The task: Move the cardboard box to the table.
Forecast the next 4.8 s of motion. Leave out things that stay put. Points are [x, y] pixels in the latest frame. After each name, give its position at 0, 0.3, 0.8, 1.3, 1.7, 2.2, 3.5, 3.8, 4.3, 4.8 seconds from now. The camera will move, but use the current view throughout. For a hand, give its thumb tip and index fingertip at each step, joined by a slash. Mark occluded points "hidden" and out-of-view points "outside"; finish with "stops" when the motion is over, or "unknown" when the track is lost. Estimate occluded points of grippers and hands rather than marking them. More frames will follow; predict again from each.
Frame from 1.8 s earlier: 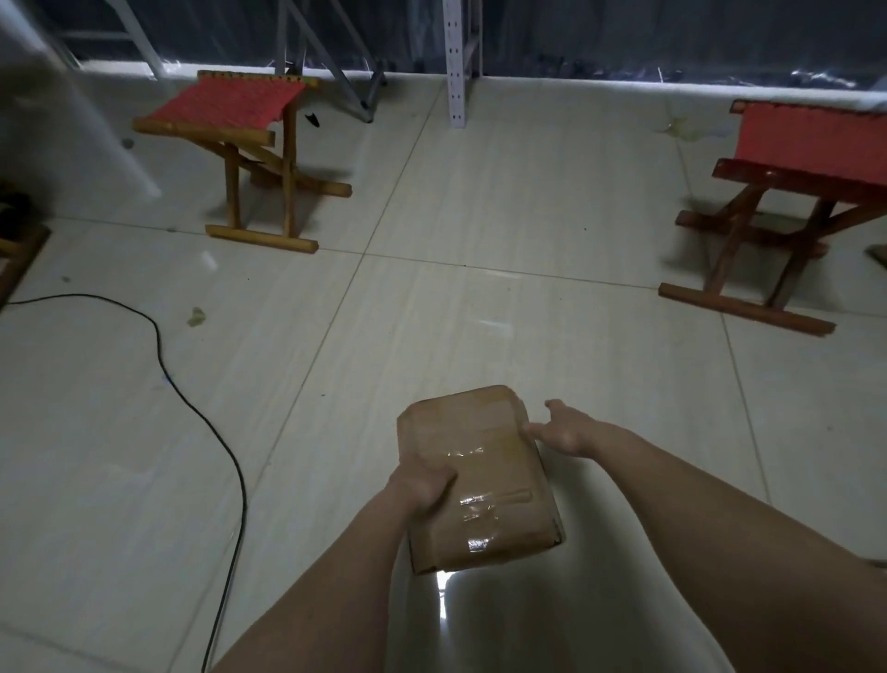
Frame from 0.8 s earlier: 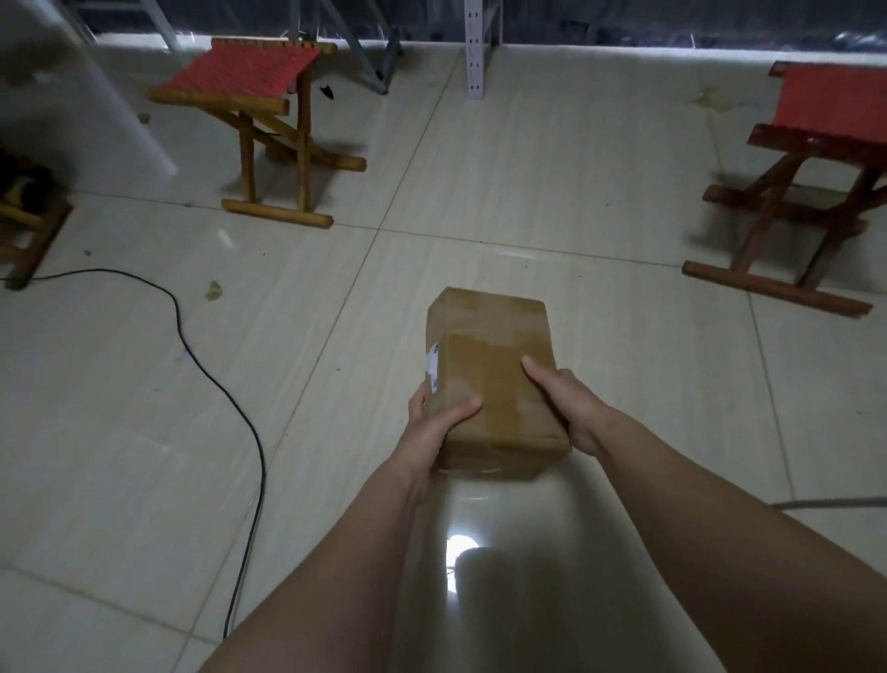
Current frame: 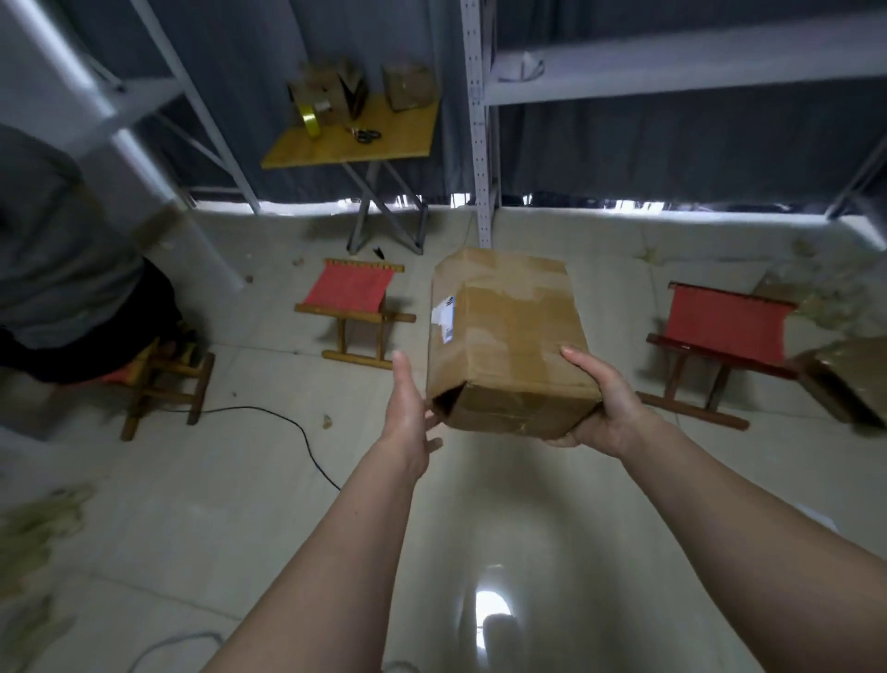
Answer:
brown cardboard box with torn holes: [509, 343] [452, 208] [316, 92] outside outside outside outside outside stops
left hand: [398, 348]/[425, 371] [280, 280]/[333, 322] [60, 136]/[38, 192] [173, 6]/[201, 60] outside/[263, 46] outside outside outside stops
right hand: [554, 356]/[548, 364] [518, 214]/[511, 256] [372, 61]/[416, 172] outside/[397, 51] outside/[404, 40] outside/[359, 5] outside outside outside outside

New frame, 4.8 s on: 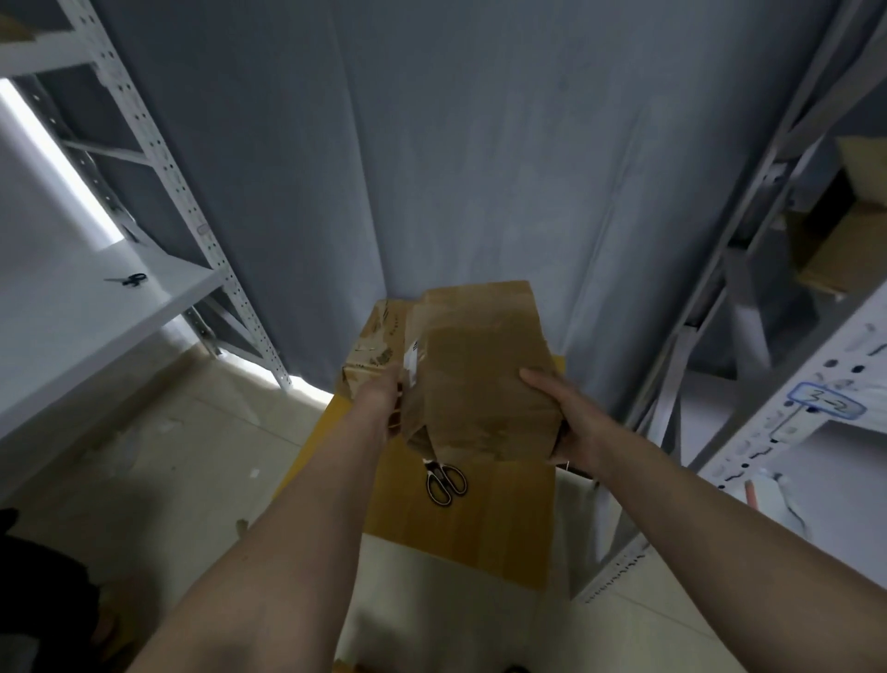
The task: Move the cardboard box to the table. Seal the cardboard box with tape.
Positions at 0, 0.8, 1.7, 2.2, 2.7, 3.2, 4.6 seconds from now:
brown cardboard box with torn holes: [480, 372] [488, 327] [443, 287] [445, 276] [437, 270] [408, 356] [405, 452]
left hand: [398, 364]/[414, 387] [414, 326]/[426, 349] [395, 280]/[391, 303] [401, 275]/[417, 285] [414, 294]/[435, 304] [409, 380]/[415, 373] [368, 442]/[383, 440]
right hand: [515, 375]/[519, 378] [518, 323]/[522, 335] [455, 282]/[470, 293] [448, 298]/[509, 266] [426, 323]/[464, 285] [411, 400]/[423, 375] [440, 442]/[470, 429]

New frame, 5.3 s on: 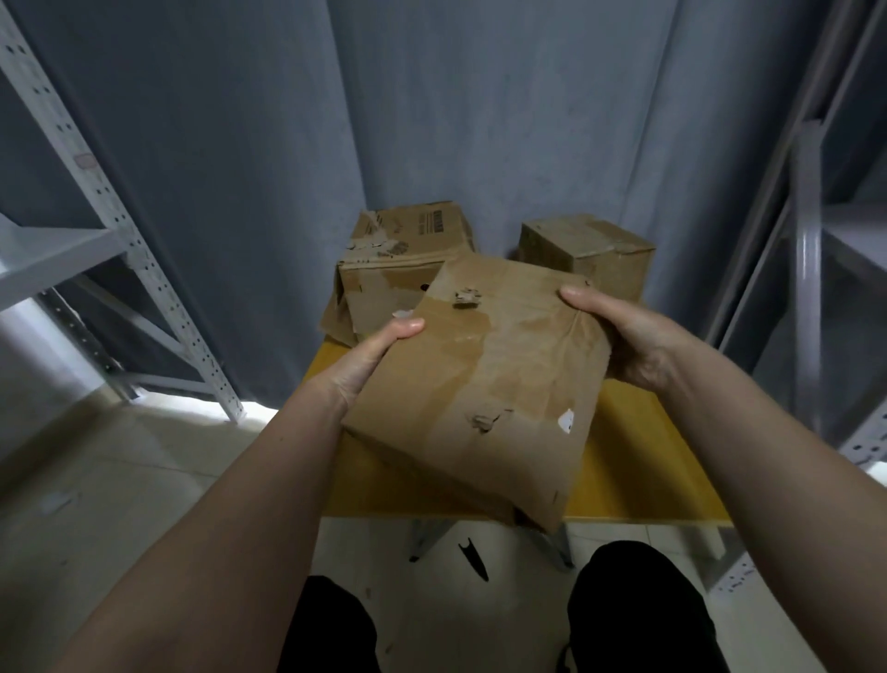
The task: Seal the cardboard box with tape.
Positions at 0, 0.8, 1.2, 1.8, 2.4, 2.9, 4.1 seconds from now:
brown cardboard box with torn holes: [482, 386] [516, 341] [489, 327] [549, 371] [541, 372] [532, 378] [528, 373]
left hand: [429, 321]/[444, 341] [448, 325]/[448, 348] [399, 326]/[410, 338] [462, 347]/[471, 366] [457, 359]/[435, 361] [454, 362]/[433, 307] [460, 351]/[460, 332]
right hand: [557, 296]/[556, 307] [579, 332]/[580, 346] [575, 395]/[570, 389] [623, 408]/[644, 394] [661, 329]/[650, 322] [467, 357]/[484, 338] [492, 337]/[490, 345]

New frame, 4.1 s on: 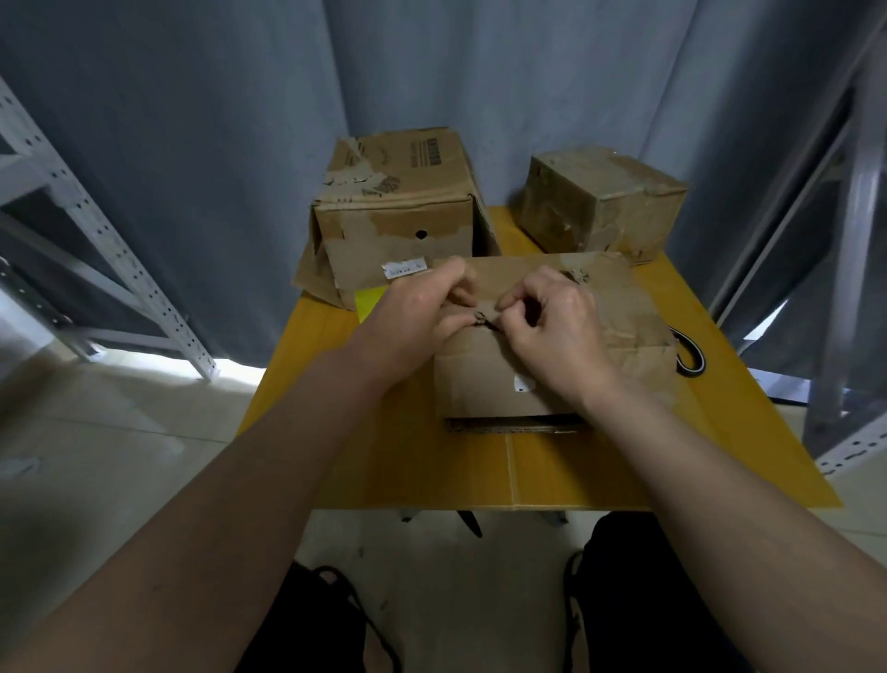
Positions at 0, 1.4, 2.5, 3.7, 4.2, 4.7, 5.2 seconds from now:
yellow tape roll: [369, 304] [369, 304] [381, 330] [358, 349] [373, 259] [435, 244] [503, 253]
left hand: [471, 316]/[471, 292] [478, 313]/[484, 312] [379, 319]/[359, 329] [400, 395]/[356, 329] [353, 344]/[359, 323] [376, 265]/[396, 251] [460, 231]/[464, 237]
right hand: [512, 299]/[508, 309] [498, 298]/[505, 315] [470, 309]/[464, 277] [337, 363]/[324, 304] [388, 224]/[374, 189] [465, 247]/[489, 208] [588, 293]/[630, 285]

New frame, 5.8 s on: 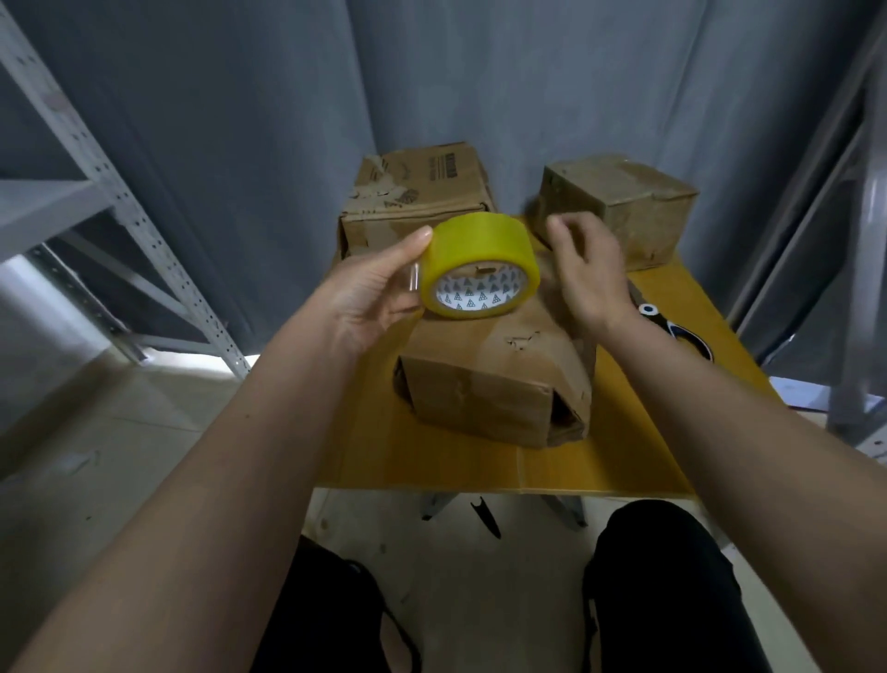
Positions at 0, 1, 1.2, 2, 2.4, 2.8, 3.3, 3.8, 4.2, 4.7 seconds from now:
yellow tape roll: [478, 266] [609, 324] [616, 333] [602, 344] [601, 348] [602, 349] [601, 353] [599, 365] [608, 356] [604, 316]
left hand: [439, 240]/[441, 247] [478, 317]/[465, 285] [483, 316]/[468, 282] [457, 307]/[463, 278] [427, 308]/[437, 268] [558, 400]/[526, 322] [580, 397]/[490, 311] [565, 392]/[534, 326] [543, 393]/[488, 314] [464, 327]/[420, 330]
right hand: [546, 221]/[544, 230] [601, 296]/[592, 245] [610, 307]/[593, 261] [603, 303]/[586, 274] [592, 307]/[580, 278] [594, 312]/[571, 274] [599, 318]/[578, 288] [601, 326]/[586, 300] [606, 352]/[651, 321] [601, 352]/[584, 375]

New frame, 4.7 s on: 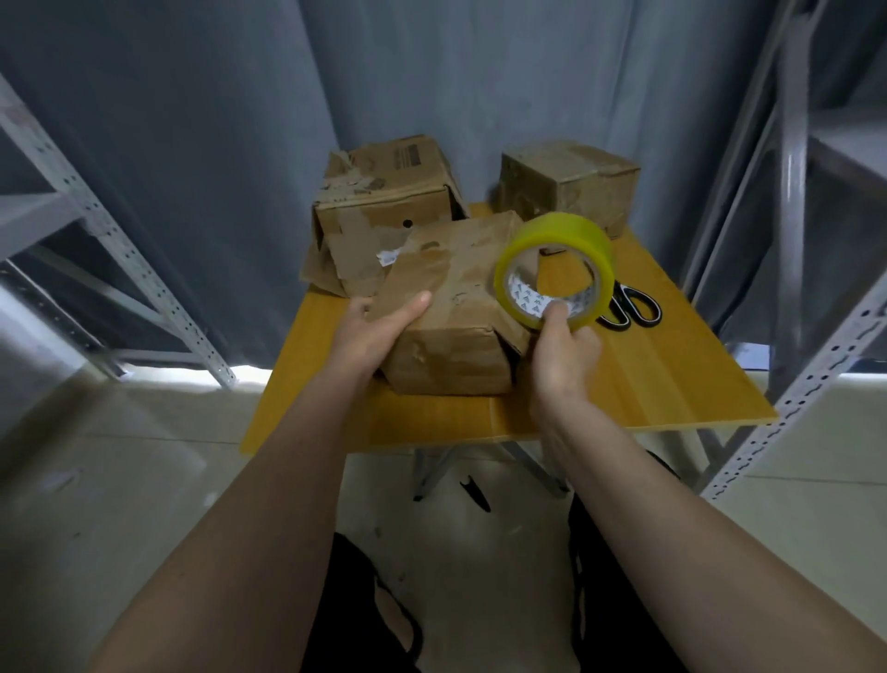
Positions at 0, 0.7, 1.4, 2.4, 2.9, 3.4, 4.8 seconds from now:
brown cardboard box with torn holes: [450, 305] [445, 319] [440, 318] [445, 314] [437, 316] [440, 307] [425, 302]
yellow tape roll: [554, 272] [407, 211] [438, 209] [487, 202] [459, 217] [502, 211] [525, 263]
left hand: [431, 291]/[393, 302] [395, 299]/[411, 313] [425, 286]/[397, 237] [472, 269]/[446, 222] [462, 283]/[444, 238] [458, 288]/[439, 237] [432, 247]/[375, 236]
right hand: [555, 305]/[541, 326] [434, 227]/[459, 237] [457, 207]/[445, 217] [505, 181]/[497, 195] [443, 237]/[474, 222] [507, 223]/[501, 205] [481, 279]/[457, 301]

